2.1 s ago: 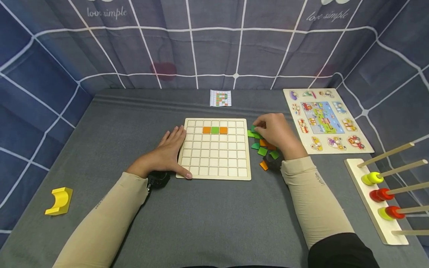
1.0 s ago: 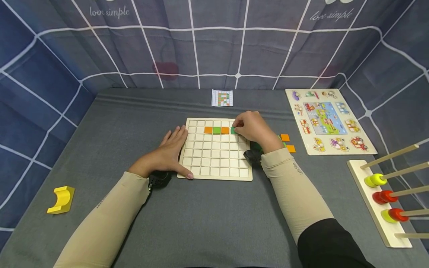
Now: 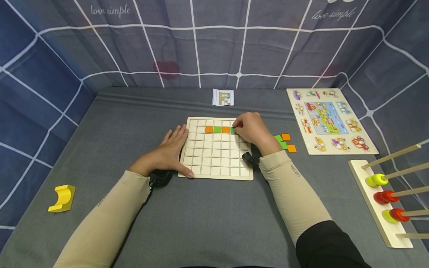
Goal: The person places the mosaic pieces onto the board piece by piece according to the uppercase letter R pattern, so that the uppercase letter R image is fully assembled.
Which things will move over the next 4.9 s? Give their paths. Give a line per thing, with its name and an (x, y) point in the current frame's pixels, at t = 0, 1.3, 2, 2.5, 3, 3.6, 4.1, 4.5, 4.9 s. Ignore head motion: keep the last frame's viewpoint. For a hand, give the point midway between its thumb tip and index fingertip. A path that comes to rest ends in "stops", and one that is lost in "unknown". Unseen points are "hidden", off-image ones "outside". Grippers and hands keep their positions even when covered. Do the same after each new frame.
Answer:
right hand: (233, 128) (248, 127) (260, 129) (262, 131) (260, 134) stops

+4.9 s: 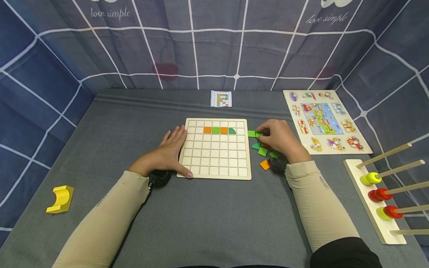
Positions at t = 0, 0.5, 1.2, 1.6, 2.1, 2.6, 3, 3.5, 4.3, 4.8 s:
green square tile: (258, 135) (258, 134) (250, 134) (234, 135) stops
right hand: (257, 134) (258, 133) (247, 133) (231, 135) (229, 137) (230, 137) (230, 138) (231, 137) (245, 132) (254, 132)

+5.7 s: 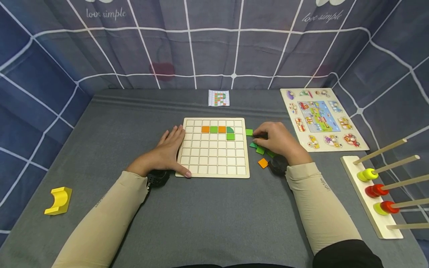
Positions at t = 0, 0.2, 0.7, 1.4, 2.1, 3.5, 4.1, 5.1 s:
teal quarter-circle tile: (253, 145) (253, 145) (253, 145) (253, 143) (249, 140) (230, 144) stops
right hand: (253, 138) (252, 140) (250, 144) (250, 143) (248, 138) (231, 141) (230, 142) (228, 145)

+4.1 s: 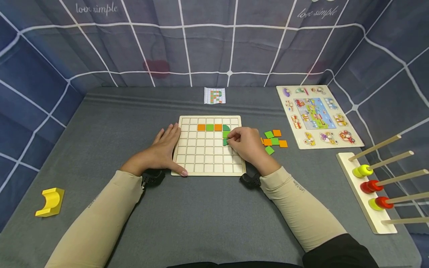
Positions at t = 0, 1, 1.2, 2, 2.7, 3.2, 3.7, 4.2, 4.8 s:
right hand: (226, 140) (224, 143) (224, 144) (238, 132) (252, 127) (262, 125) (273, 127) (277, 131) (277, 133)

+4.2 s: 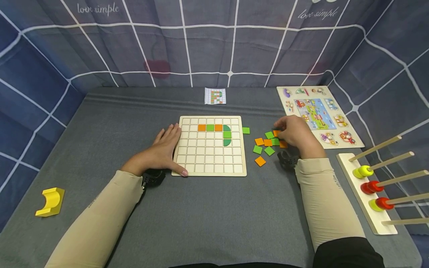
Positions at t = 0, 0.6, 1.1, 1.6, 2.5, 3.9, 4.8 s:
orange square tile: (276, 133) (277, 133) (276, 132) (275, 131) (247, 131) (219, 143) (218, 143)
right hand: (277, 131) (277, 134) (275, 133) (274, 130) (244, 132) (216, 143) (216, 142)

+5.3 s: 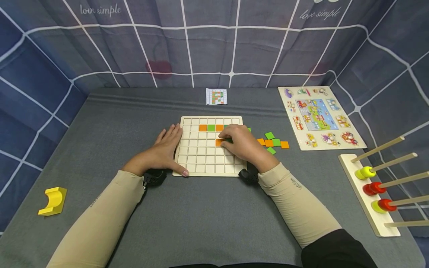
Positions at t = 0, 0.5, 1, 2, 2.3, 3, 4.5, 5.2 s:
green square tile: (249, 130) (249, 130) (249, 130) (249, 130) (247, 131) (247, 132) (242, 134) (217, 136)
right hand: (219, 141) (233, 136) (252, 130) (250, 131) (248, 132) (246, 132) (241, 133) (214, 136)

